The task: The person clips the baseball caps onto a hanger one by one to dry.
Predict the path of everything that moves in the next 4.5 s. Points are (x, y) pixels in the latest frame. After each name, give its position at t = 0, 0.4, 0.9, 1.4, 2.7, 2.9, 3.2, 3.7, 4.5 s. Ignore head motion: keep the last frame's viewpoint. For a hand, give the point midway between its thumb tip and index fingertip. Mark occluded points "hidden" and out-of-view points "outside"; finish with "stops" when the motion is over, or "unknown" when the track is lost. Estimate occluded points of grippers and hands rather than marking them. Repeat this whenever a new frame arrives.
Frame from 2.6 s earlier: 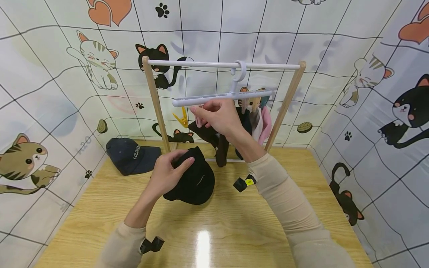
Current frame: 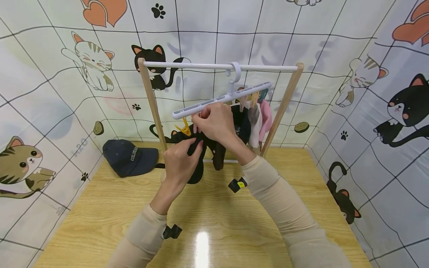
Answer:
black baseball cap: (191, 157) (192, 157) (193, 158) (193, 158) (190, 157) (192, 156) (191, 151) (188, 145) (186, 141)
white clip hanger: (225, 99) (225, 99) (224, 99) (224, 99) (221, 99) (221, 99) (218, 97) (215, 97) (215, 95)

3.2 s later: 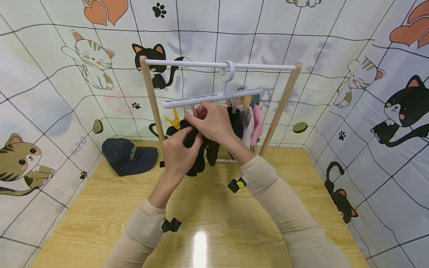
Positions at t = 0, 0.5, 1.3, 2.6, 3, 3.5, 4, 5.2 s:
black baseball cap: (191, 149) (187, 143) (187, 140) (181, 140) stops
left hand: (200, 132) (199, 134) (194, 140) (143, 161) (130, 165) (122, 163) (117, 158) (106, 148)
right hand: (194, 118) (193, 114) (197, 118) (192, 117) (181, 116) (172, 110) (168, 105) (161, 102)

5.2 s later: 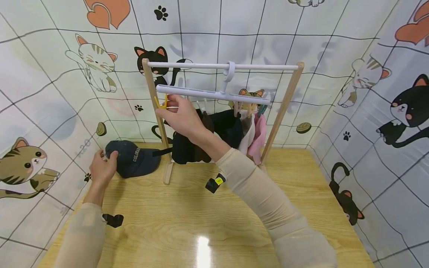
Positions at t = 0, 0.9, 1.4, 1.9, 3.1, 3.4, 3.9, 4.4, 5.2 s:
navy baseball cap: (131, 159) (132, 159) (137, 162) (138, 162) (138, 162) (135, 161) (132, 160) (139, 160) (161, 167)
white clip hanger: (217, 95) (216, 97) (217, 97) (219, 98) (229, 96) stops
left hand: (109, 150) (109, 151) (116, 154) (119, 154) (118, 151) (117, 143) (120, 138) (131, 138) (157, 145)
right hand: (163, 104) (163, 108) (165, 109) (169, 114) (181, 120) (182, 121) (183, 121) stops

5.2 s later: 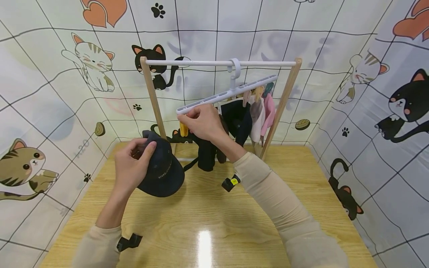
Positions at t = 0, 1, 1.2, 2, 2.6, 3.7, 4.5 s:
navy baseball cap: (160, 166) (177, 165) (179, 164) (182, 163) (182, 162) (183, 158) (180, 144)
left hand: (156, 144) (179, 143) (181, 143) (187, 143) (187, 140) (186, 136) (178, 120)
right hand: (185, 120) (183, 122) (183, 122) (184, 123) (186, 123) (188, 121) (221, 142)

